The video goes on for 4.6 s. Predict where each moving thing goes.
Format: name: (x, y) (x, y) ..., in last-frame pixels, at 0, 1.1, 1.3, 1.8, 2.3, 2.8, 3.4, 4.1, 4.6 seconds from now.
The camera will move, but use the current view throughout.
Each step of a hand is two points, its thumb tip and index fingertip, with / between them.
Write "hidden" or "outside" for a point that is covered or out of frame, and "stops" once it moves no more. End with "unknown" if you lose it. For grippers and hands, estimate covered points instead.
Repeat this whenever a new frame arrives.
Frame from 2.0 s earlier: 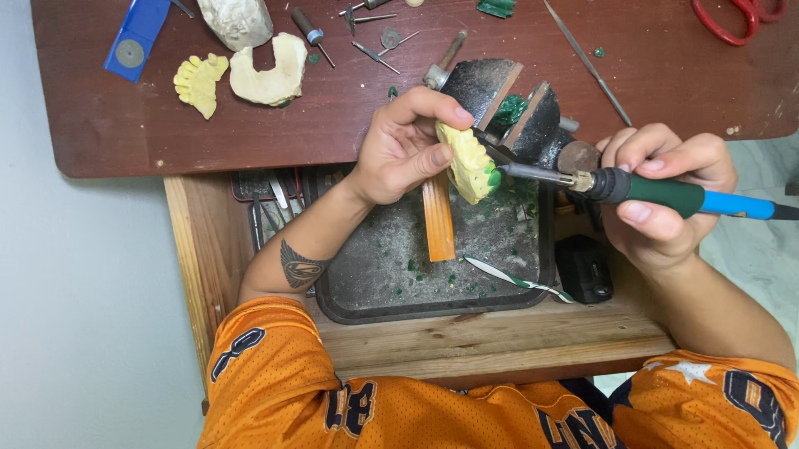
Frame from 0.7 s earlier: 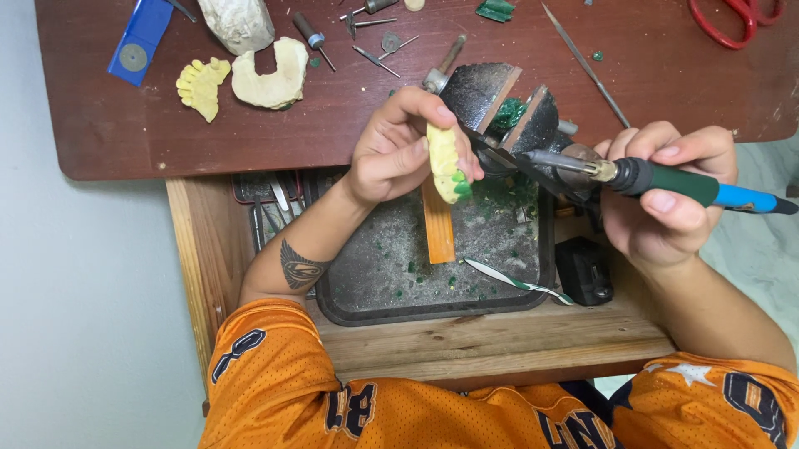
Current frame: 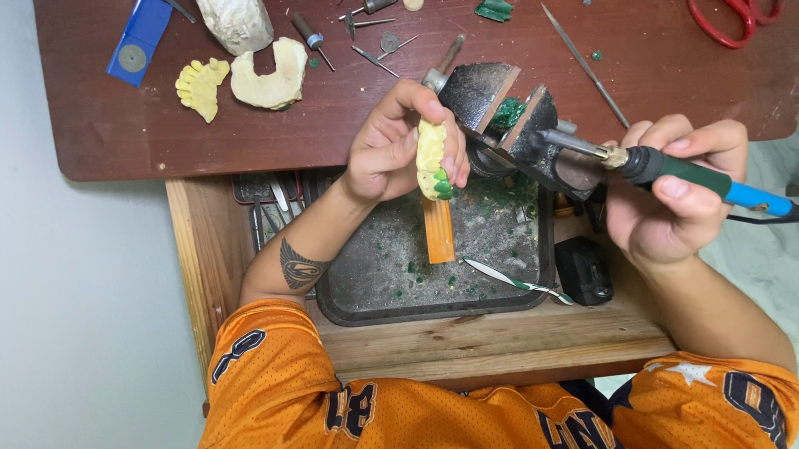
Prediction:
yellow dental cast with green wax: (432, 160) (466, 157) stops
blue and green soldering iron: (687, 173) (672, 162) (673, 162) (672, 162) (673, 162) (672, 161) (668, 187) (655, 193) (653, 193)
left hand: (417, 138)/(434, 114) (456, 180)/(463, 110) (458, 181)/(465, 106) (458, 181)/(460, 110) (458, 182)/(459, 109) (457, 182)/(461, 110) (459, 176)/(454, 109) (459, 182)/(454, 114) (458, 184)/(454, 116)
right hand: (665, 182)/(685, 150) (649, 171)/(673, 145) (650, 172)/(674, 146) (650, 172)/(674, 146) (650, 172)/(674, 146) (650, 170)/(672, 142) (635, 200)/(665, 168) (621, 208)/(653, 176) (621, 208)/(652, 175)

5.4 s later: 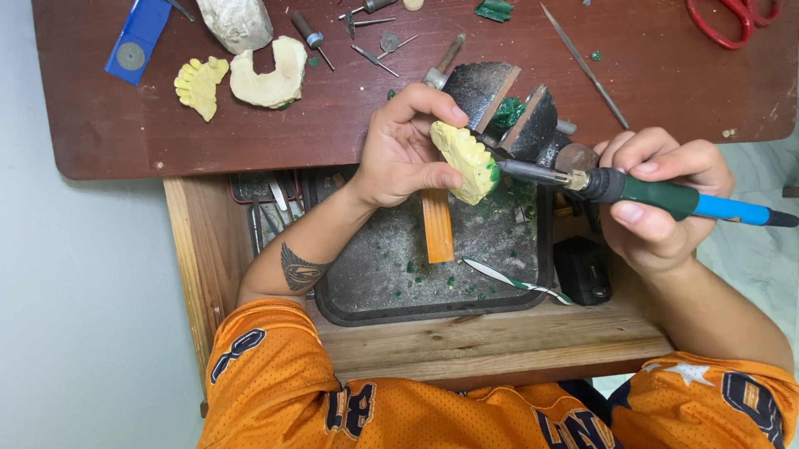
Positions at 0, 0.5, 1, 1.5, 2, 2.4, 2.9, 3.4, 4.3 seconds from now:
blue and green soldering iron: (653, 195) (654, 192) (654, 194) (658, 194) (681, 167) (670, 164) (667, 161) (665, 161) (666, 188)
left hand: (460, 184)/(454, 118) (459, 183)/(453, 117) (460, 184)/(454, 118) (459, 183)/(454, 119) (459, 182)/(457, 111) (459, 181)/(457, 116) (459, 177)/(463, 104) (460, 176)/(461, 105) (460, 180)/(456, 114)
right hand: (621, 209)/(652, 178) (622, 208)/(653, 176) (622, 207)/(653, 177) (628, 208)/(659, 177) (659, 177)/(683, 147) (644, 175)/(670, 148) (636, 172)/(667, 144) (638, 172)/(666, 144) (635, 202)/(666, 169)

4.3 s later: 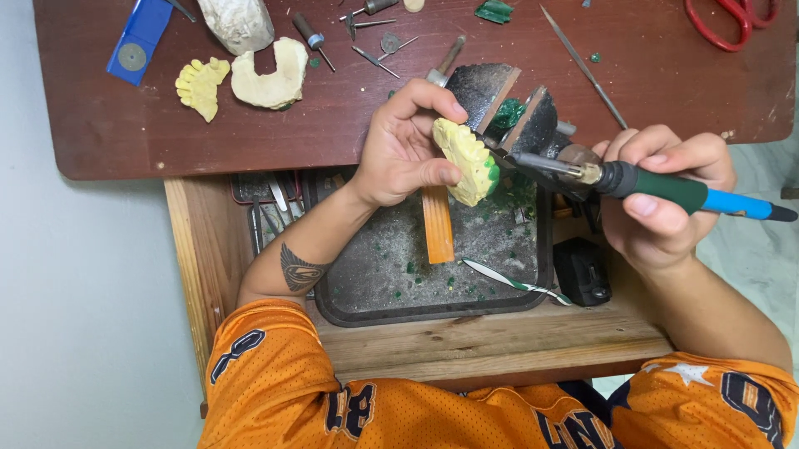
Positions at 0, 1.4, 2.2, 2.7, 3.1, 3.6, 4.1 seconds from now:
blue and green soldering iron: (664, 188) (653, 193) (652, 193) (652, 193) (672, 172) (660, 162) (660, 163)
right hand: (633, 202)/(665, 169) (621, 207)/(651, 175) (620, 209)/(650, 177) (620, 207)/(652, 177) (646, 183)/(673, 152) (632, 175)/(661, 146) (632, 176)/(661, 147)

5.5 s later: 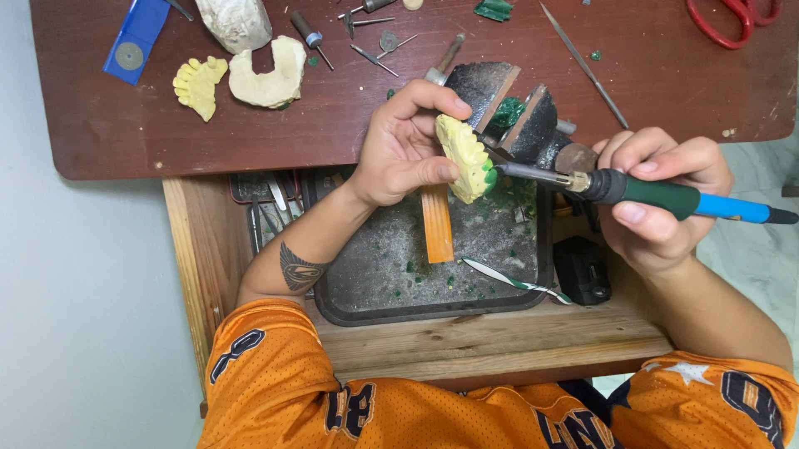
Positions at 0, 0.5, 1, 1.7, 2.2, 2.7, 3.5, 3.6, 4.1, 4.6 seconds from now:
blue and green soldering iron: (655, 195) (653, 194) (655, 192) (655, 193) (672, 184) (669, 167) (660, 164) (660, 164) (663, 163) (671, 179)
left hand: (457, 177)/(458, 108) (455, 177)/(456, 108) (456, 176)/(456, 108) (456, 177)/(456, 110) (457, 177)/(457, 105) (450, 180)/(454, 115) (455, 170)/(459, 119) (454, 170)/(460, 117) (454, 165)/(457, 115) (451, 162)/(456, 111)
right hand: (622, 209)/(654, 176) (621, 208)/(650, 177) (622, 207)/(652, 176) (623, 207)/(655, 174) (642, 196)/(673, 162) (643, 178)/(670, 149) (632, 176)/(662, 147) (632, 176)/(664, 147) (633, 177)/(665, 147) (641, 188)/(673, 155)

